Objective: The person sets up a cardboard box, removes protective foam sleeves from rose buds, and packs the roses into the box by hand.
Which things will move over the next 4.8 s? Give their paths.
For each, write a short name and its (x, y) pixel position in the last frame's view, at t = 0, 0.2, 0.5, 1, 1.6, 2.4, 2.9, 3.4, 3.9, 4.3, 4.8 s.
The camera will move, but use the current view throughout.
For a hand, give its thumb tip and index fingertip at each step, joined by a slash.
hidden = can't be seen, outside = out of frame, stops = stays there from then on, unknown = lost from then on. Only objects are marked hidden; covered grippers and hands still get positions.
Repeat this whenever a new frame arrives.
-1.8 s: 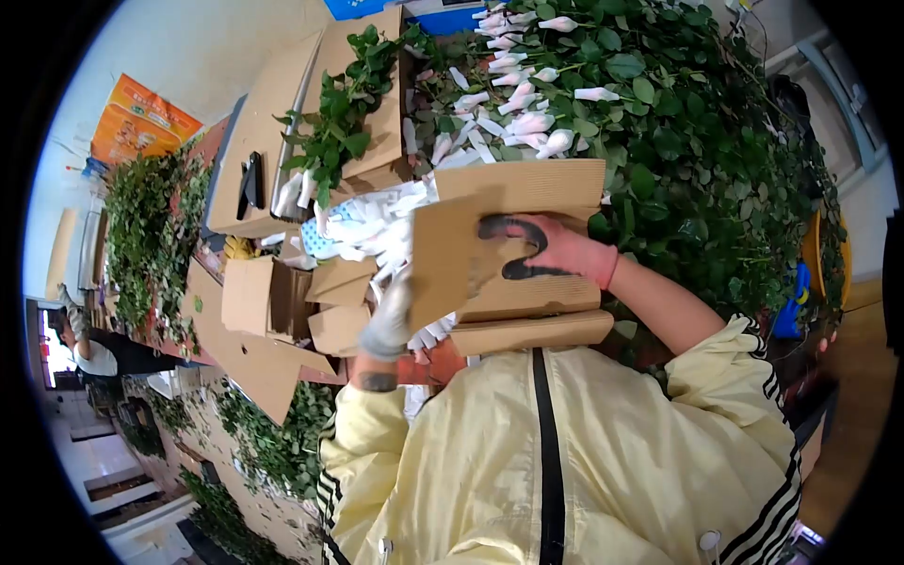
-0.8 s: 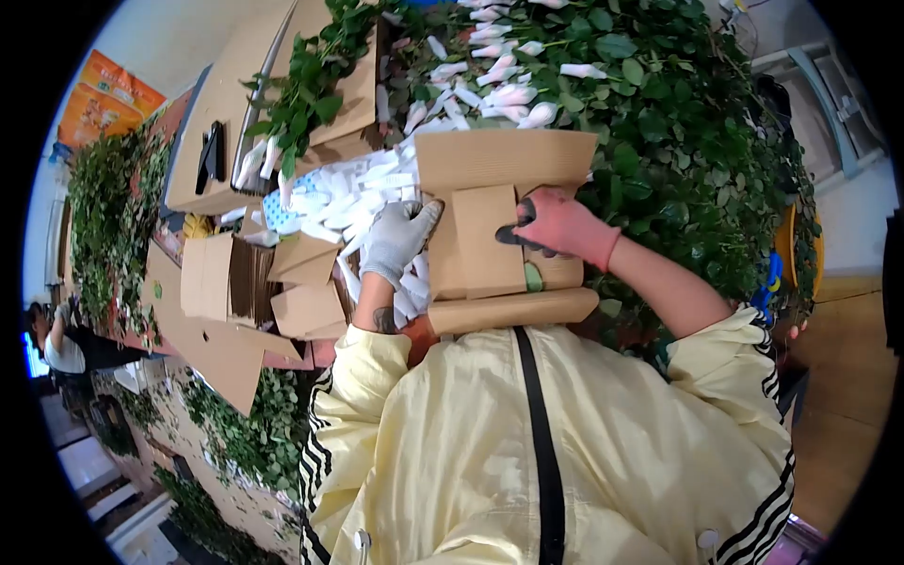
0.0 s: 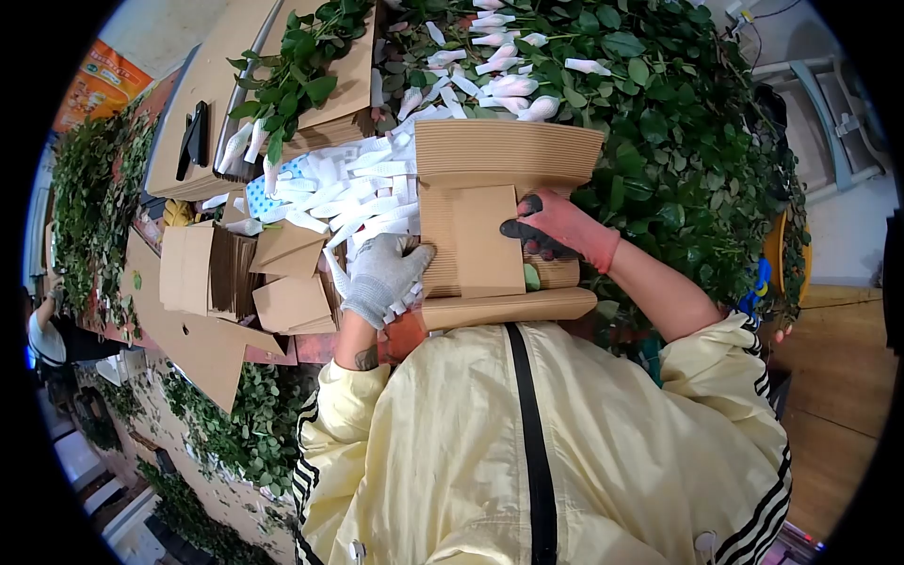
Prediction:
folded corrugated cardboard box wrap: (504, 229) (504, 228) (504, 230) (503, 229) (502, 225) (503, 223) (511, 215) stops
left hand: (431, 249)/(416, 270) (431, 249)/(417, 272) (429, 247)/(415, 270) (435, 255)/(414, 255) (489, 310)/(476, 262) (486, 312)/(481, 266) (491, 312)/(486, 274) (494, 309)/(487, 274) (490, 311)/(486, 272) (477, 315)/(483, 273) (470, 314)/(481, 274)
right hand: (513, 224)/(517, 222) (530, 220)/(532, 219) (509, 224)/(509, 224) (506, 223)/(513, 223) (501, 225)/(511, 220) (502, 225)/(513, 224) (607, 142)/(599, 113) (655, 59)/(649, 39) (592, 107)/(584, 82) (591, 55)/(581, 39) (583, 81)/(571, 49)

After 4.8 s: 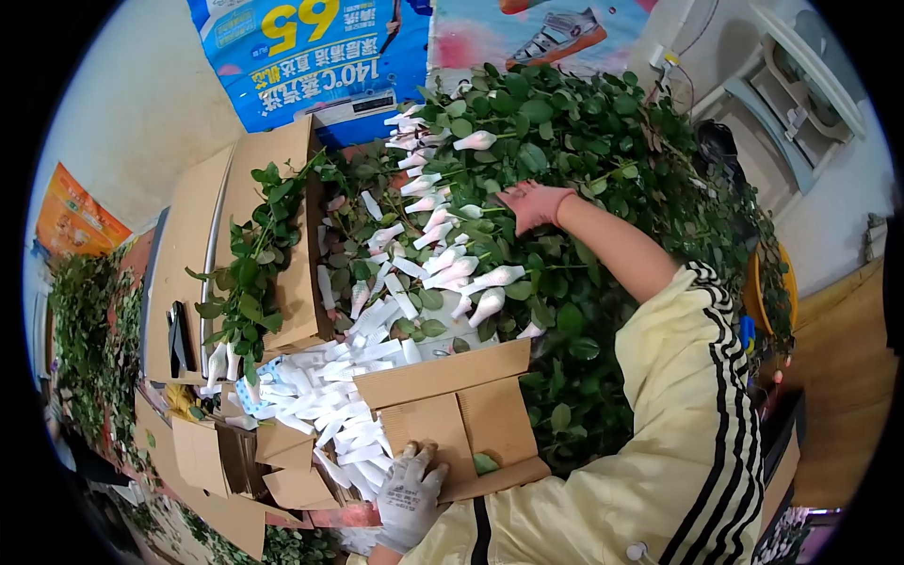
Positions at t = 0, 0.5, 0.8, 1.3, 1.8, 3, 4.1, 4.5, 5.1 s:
left hand: (443, 499)/(444, 470) (445, 496)/(444, 469) (455, 497)/(443, 470) (456, 502)/(446, 472) (458, 499)/(446, 471) (460, 496)/(443, 465) (472, 505)/(443, 472) (470, 501)/(444, 470) (466, 500)/(449, 470)
right hand: (517, 234)/(500, 198) (504, 205)/(486, 188) (554, 140)/(536, 110) (580, 112)/(570, 88) (575, 171)/(569, 147) (489, 491)/(480, 457) (516, 449)/(499, 453) (519, 456)/(491, 444) (485, 481)/(483, 445)

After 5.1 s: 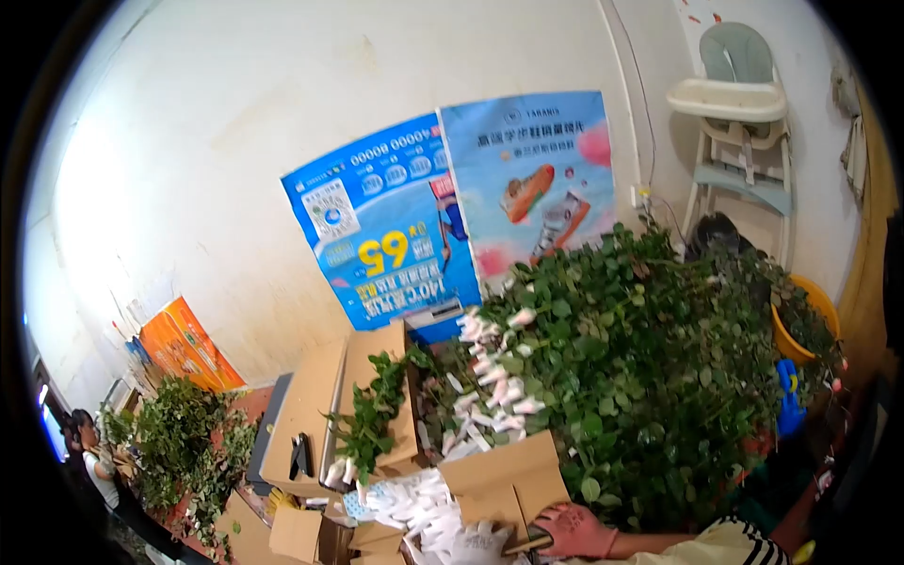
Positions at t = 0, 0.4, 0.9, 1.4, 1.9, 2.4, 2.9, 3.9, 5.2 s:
right hand: (537, 549)/(534, 519) (576, 537)/(557, 508) (575, 406)/(566, 386) (580, 373)/(574, 356) (553, 344)/(550, 331) (591, 276)/(585, 268) (558, 372)/(551, 362) (519, 315)/(513, 309) (596, 356)/(581, 350)

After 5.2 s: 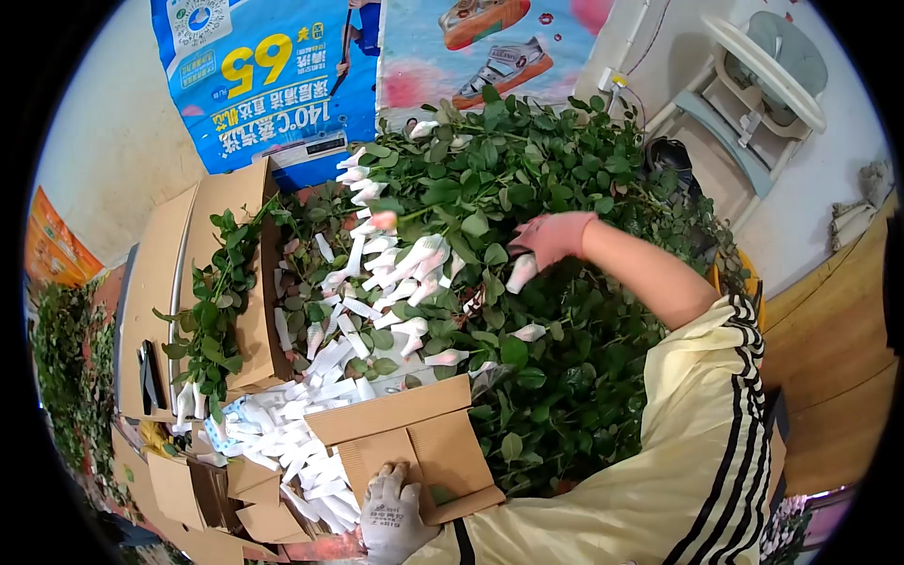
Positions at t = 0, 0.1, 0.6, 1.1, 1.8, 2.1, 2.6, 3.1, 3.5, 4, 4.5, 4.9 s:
bunch of roses with foam-sleeved buds: (463, 243) (463, 243) (463, 243) (463, 243) (459, 230) (450, 230) (618, 75) (644, 90) (633, 36) (483, 285) (590, 187) (667, 54)
left hand: (434, 514)/(418, 491) (434, 515)/(418, 491) (430, 513)/(410, 486) (435, 515)/(420, 486) (427, 510)/(417, 490) (428, 511)/(417, 490) (438, 516)/(421, 482) (439, 519)/(422, 484) (443, 519)/(423, 485) (444, 523)/(428, 484) (402, 501)/(390, 453) (533, 336)/(508, 267)
right hand: (536, 261)/(513, 244) (527, 220)/(507, 209) (466, 133)/(469, 117) (600, 122)/(592, 96) (485, 224)/(459, 198) (467, 228)/(448, 204) (591, 90)/(592, 72) (636, 102)/(634, 94) (618, 55)/(625, 43) (502, 280)/(484, 256) (583, 177)/(562, 159) (674, 62)/(680, 43)

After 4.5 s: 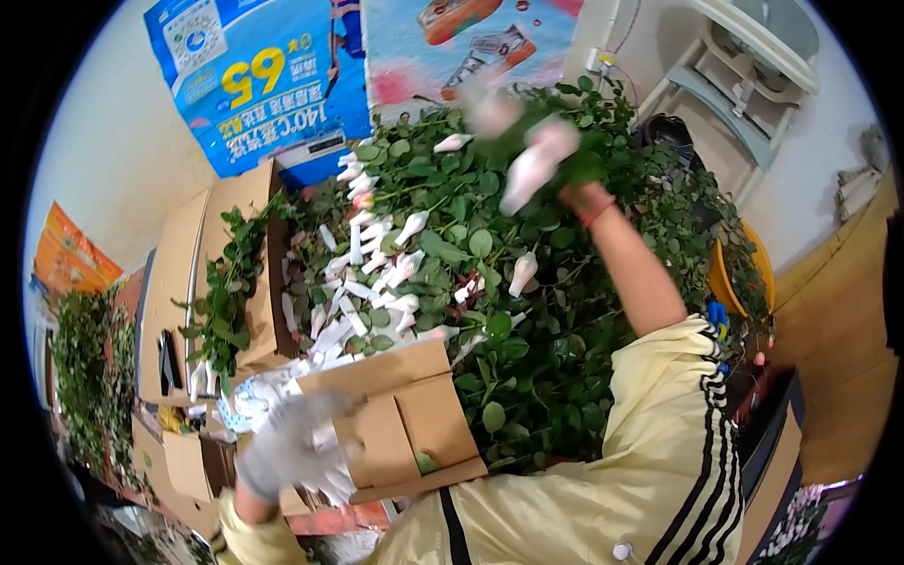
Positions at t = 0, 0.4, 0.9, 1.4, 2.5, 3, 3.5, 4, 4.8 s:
bunch of roses with foam-sleeved buds: (562, 158) (622, 21) outside (825, 146) (680, 177) (553, 213) (652, 294) (695, 345) (698, 315)
single leafy rose with foam sleeve: hidden hidden hidden hidden (585, 384) (424, 233) (128, 48) (61, 248) (85, 297)
left hand: (363, 447)/(356, 402) (505, 301)/(481, 238) (432, 223)/(408, 194) (264, 421)/(273, 347) (401, 294)/(368, 283) (326, 245)/(314, 240) (185, 191)/(207, 171) (175, 197)/(190, 185) (152, 320)/(157, 317)
right hand: (550, 149)/(530, 134) (631, 27)/(637, 8) unknown

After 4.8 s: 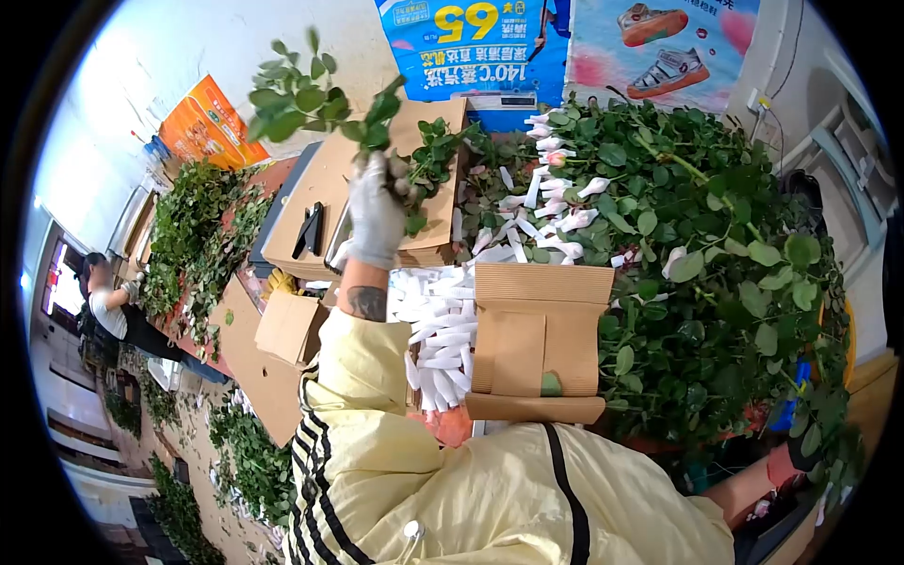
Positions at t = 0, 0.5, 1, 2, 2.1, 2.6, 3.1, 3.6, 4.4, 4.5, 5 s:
bunch of roses with foam-sleeved buds: (794, 346) (788, 331) (798, 350) (782, 355) (794, 349) (771, 255) (731, 287) (703, 288) (849, 156) (842, 175) (550, 362)
single leafy rose with foam sleeve: (314, 102) (294, 161) (406, 240) (372, 147) (358, 132) (371, 175) stops
left hand: (373, 154)/(378, 154) (413, 131)/(423, 120) (424, 159)/(424, 151) (384, 194)/(371, 192) (370, 170)/(357, 163) (660, 375)/(646, 193) (761, 410)/(817, 244) (762, 436)/(788, 323) (485, 348)/(489, 311) (458, 333)/(461, 306) (471, 363)/(473, 332)
right hand: (833, 414)/(845, 402) (829, 394)/(841, 380) (833, 411)/(846, 397) (825, 394)/(840, 376) (826, 387)/(841, 368) (774, 304)/(783, 267) (675, 275)/(667, 229) (647, 295)/(635, 248) (813, 233)/(822, 174) (804, 252)/(812, 191) (581, 382)/(580, 336)

